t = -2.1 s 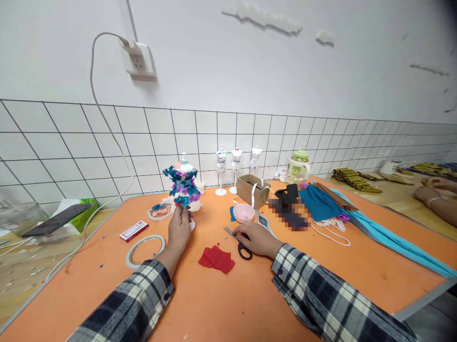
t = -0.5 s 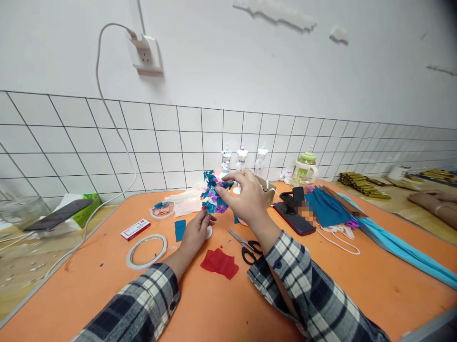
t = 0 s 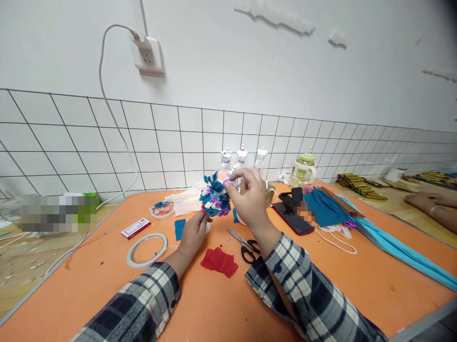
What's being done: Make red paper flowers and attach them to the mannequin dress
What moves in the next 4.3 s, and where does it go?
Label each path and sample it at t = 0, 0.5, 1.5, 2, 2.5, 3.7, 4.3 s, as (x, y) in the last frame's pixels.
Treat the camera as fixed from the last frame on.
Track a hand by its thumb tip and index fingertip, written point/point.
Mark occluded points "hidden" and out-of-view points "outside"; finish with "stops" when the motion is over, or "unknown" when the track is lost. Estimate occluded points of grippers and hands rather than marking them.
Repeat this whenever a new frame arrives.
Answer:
mini mannequin in teal and purple dress: (215, 197) (216, 196) (43, 188) (86, 197) hidden (94, 193) (96, 190)
left hand: (208, 216)/(212, 219) (211, 215)/(214, 220) (63, 218)/(71, 226) (112, 218)/(120, 221) unknown
right hand: (228, 182)/(228, 183) (217, 189)/(221, 178) (238, 239)/(233, 234) (238, 244)/(232, 243) (239, 247)/(232, 245) stops

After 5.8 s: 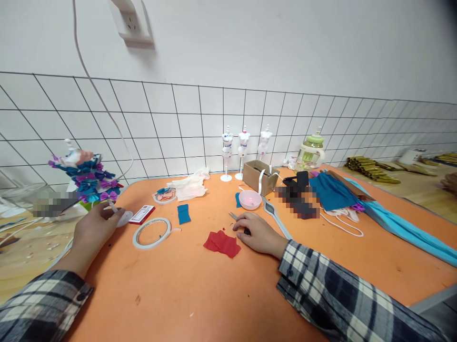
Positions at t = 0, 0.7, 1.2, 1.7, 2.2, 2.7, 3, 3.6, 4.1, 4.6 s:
mini mannequin in teal and purple dress: (88, 178) (84, 177) (87, 177) (56, 164) (169, 168) (216, 162) (208, 166) (202, 166) (204, 165) (205, 161)
left hand: (123, 208)/(112, 205) (120, 210)/(113, 211) (119, 210)/(116, 208) (117, 203)/(115, 201) (188, 204)/(186, 203) (217, 190)/(214, 194) (213, 192)/(209, 196) (212, 195)/(206, 193) (217, 213)/(217, 211) (216, 204)/(213, 199)
right hand: (239, 234)/(234, 231) (239, 234)/(233, 231) (238, 234)/(233, 231) (239, 235)/(233, 231) (237, 237)/(231, 230) (235, 236)/(229, 229) (235, 237)/(228, 230) (237, 237)/(230, 230) (238, 230)/(229, 229) (235, 237)/(226, 238)

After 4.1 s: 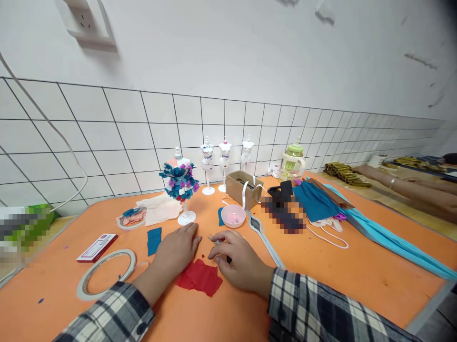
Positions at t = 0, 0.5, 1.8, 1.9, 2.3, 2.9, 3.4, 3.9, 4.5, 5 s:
mini mannequin in teal and purple dress: (181, 181) (183, 176) (186, 163) stops
white mini mannequin with blue marks: (207, 158) (207, 158) (207, 158) (207, 158) (207, 158) (207, 158) (207, 158) (208, 158) (204, 167) (199, 183)
pale pink paper sheet: (161, 209) (161, 209) (180, 190) (176, 193) (148, 208) (142, 221) stops
left hand: (198, 236)/(198, 233) (197, 224)/(194, 218) (186, 207)/(185, 192) (175, 206)/(172, 193) (145, 225)/(142, 229) (162, 246)/(163, 251) (163, 248)/(165, 250) (163, 248)/(166, 250) (163, 246)/(165, 249) (161, 247)/(162, 252)
right hand: (220, 259)/(210, 259) (217, 269)/(206, 271) (218, 261)/(208, 264) (218, 258)/(208, 262) (230, 239)/(221, 241) (211, 205)/(215, 201) (196, 202)/(206, 193) (196, 204)/(205, 192) (191, 220)/(205, 213) (183, 252)/(201, 237)

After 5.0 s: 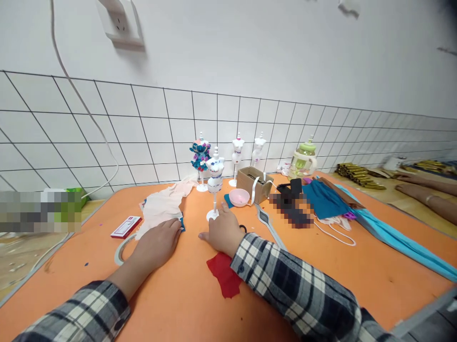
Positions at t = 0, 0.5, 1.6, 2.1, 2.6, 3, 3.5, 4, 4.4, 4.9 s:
white mini mannequin with blue marks: (215, 175) (208, 185) stops
red paper piece: (224, 274) (224, 274) (222, 234) (231, 218) (228, 223) (236, 236) (236, 245) stops
pale pink paper sheet: (163, 208) (169, 209) (173, 219) (174, 215) (175, 224) stops
left hand: (179, 231)/(179, 235) (172, 239)/(177, 241) (187, 250)/(194, 239) (187, 250)/(195, 237) (195, 268)/(200, 254) (201, 260)/(201, 264) (214, 310)/(219, 299) (210, 294)/(213, 301) (210, 295)/(210, 294) (209, 304)/(216, 291)
right hand: (198, 236)/(213, 225) (199, 245)/(208, 236) (227, 232)/(222, 235) (237, 214)/(234, 224) (237, 218)/(232, 228) (242, 244)/(242, 244) (246, 245)/(242, 243) (233, 289)/(234, 290) (244, 286)/(233, 278) (249, 290)/(247, 287)

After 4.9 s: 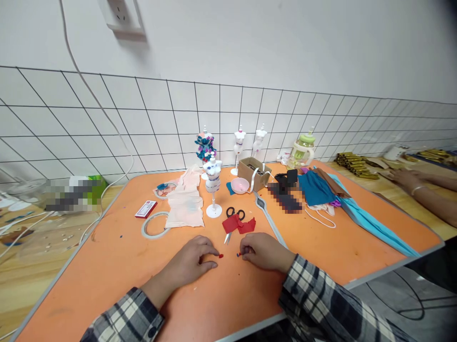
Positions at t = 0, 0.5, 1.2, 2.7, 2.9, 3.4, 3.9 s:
red paper piece: (239, 224) (239, 224) (239, 224) (235, 225) (233, 224) (226, 225) (196, 215)
pale pink paper sheet: (186, 208) (186, 208) (186, 208) (177, 199) (177, 198) (163, 190) (154, 188)
left hand: (215, 265)/(220, 257) (217, 267)/(222, 259) (217, 268)/(224, 260) (181, 223)/(179, 210) (178, 221)/(180, 215) (163, 212)/(158, 199) (160, 210)/(143, 193)
right hand: (244, 257)/(243, 255) (235, 254)/(235, 255) (229, 253)/(227, 255) (251, 218)/(244, 213) (243, 242)/(236, 225) (242, 236)/(232, 224) (202, 220)/(201, 221)

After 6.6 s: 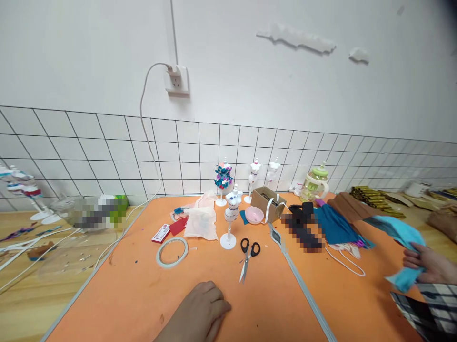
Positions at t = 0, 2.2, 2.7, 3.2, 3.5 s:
long light blue paper sheet: (407, 245) hidden (186, 318) (165, 324) (176, 329)
left hand: (219, 314)/(233, 316) (243, 341)/(217, 274) (123, 329)/(139, 315) unknown

